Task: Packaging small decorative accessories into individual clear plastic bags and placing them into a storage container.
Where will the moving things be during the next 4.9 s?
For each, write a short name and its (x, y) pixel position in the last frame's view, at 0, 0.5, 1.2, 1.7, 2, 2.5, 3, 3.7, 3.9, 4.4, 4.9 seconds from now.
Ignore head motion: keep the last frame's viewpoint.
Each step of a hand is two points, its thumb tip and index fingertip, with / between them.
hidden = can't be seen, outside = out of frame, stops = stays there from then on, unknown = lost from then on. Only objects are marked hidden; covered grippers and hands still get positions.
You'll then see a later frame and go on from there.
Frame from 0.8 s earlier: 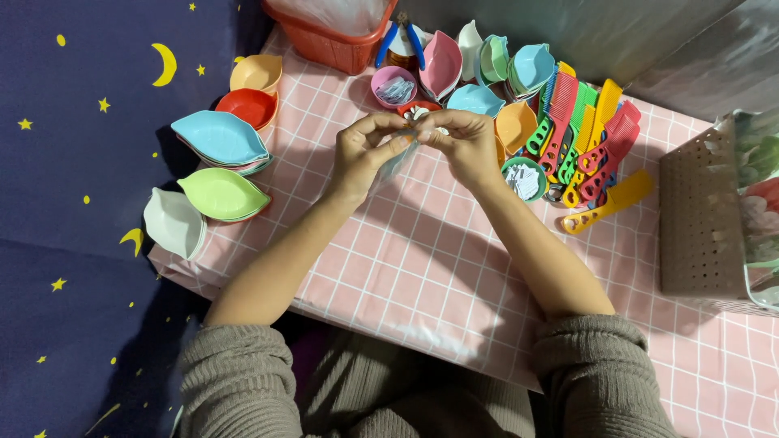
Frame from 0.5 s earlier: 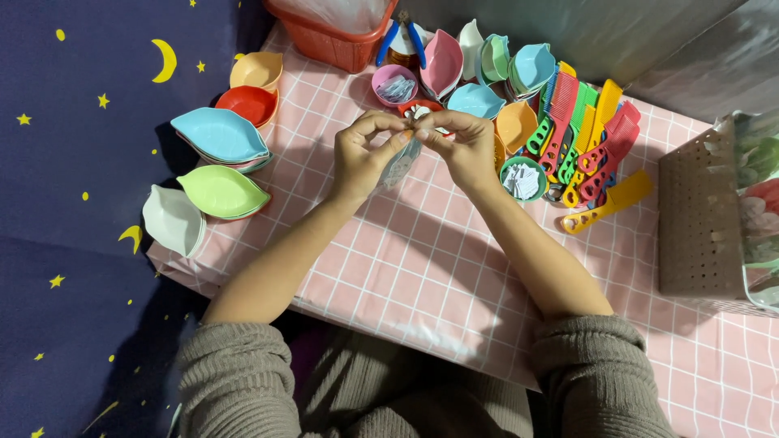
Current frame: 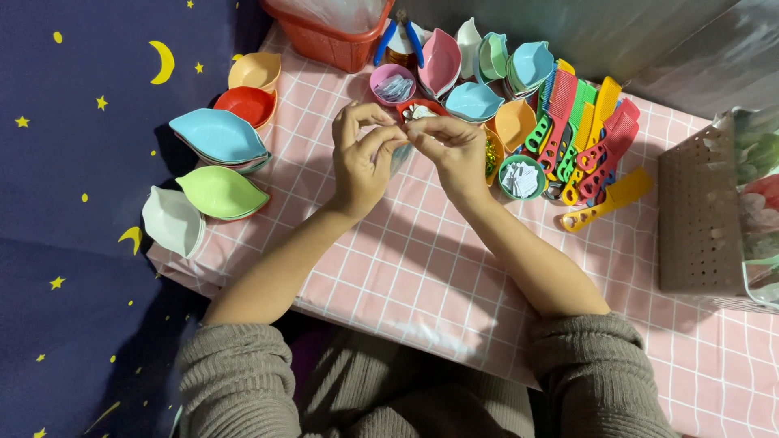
clear bag with blue leaf-shaped dish: (399, 155) (392, 146) (404, 144) (411, 136) (414, 135) (415, 136) (420, 135) (422, 159) (421, 153) (432, 153) (447, 144)
left hand: (405, 132)/(402, 137) (409, 134)/(404, 130) (401, 135)/(416, 133) (414, 142)/(420, 139) (421, 142)/(418, 140) (419, 141)/(413, 144) (428, 147)/(420, 146) (409, 146)/(412, 110) (405, 140)/(408, 110) (413, 142)/(414, 106) (421, 153)/(423, 119)
right hand: (404, 132)/(407, 124) (410, 124)/(413, 114) (420, 122)/(421, 114) (427, 119)/(424, 112) (429, 119)/(428, 110) (420, 123)/(424, 106) (421, 128)/(429, 100) (439, 105)/(447, 82) (437, 106)/(443, 80) (439, 110)/(442, 87) (460, 97)/(457, 78)

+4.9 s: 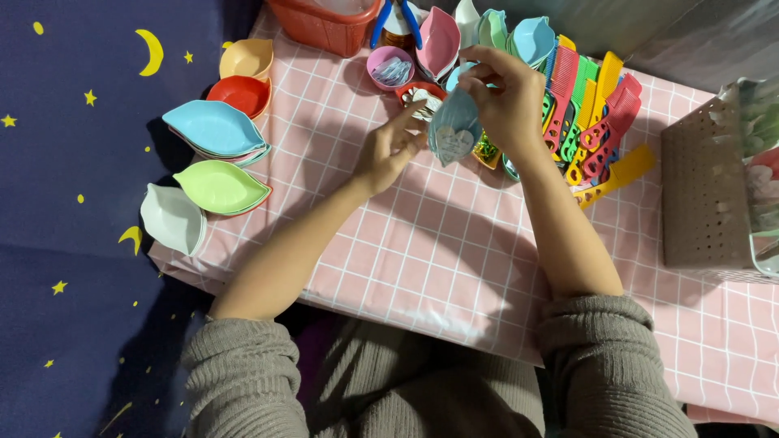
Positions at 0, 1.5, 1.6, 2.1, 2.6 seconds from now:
clear bag with blue leaf-shaped dish: (453, 127) (519, 185) (515, 187) (527, 185) (745, 172)
left hand: (426, 137)/(426, 101) (400, 119)/(412, 111) (398, 118)/(410, 112) stops
right hand: (465, 76)/(462, 56) (535, 161)/(537, 138) (540, 161)/(536, 139) (557, 177)/(546, 125) (762, 208)/outside

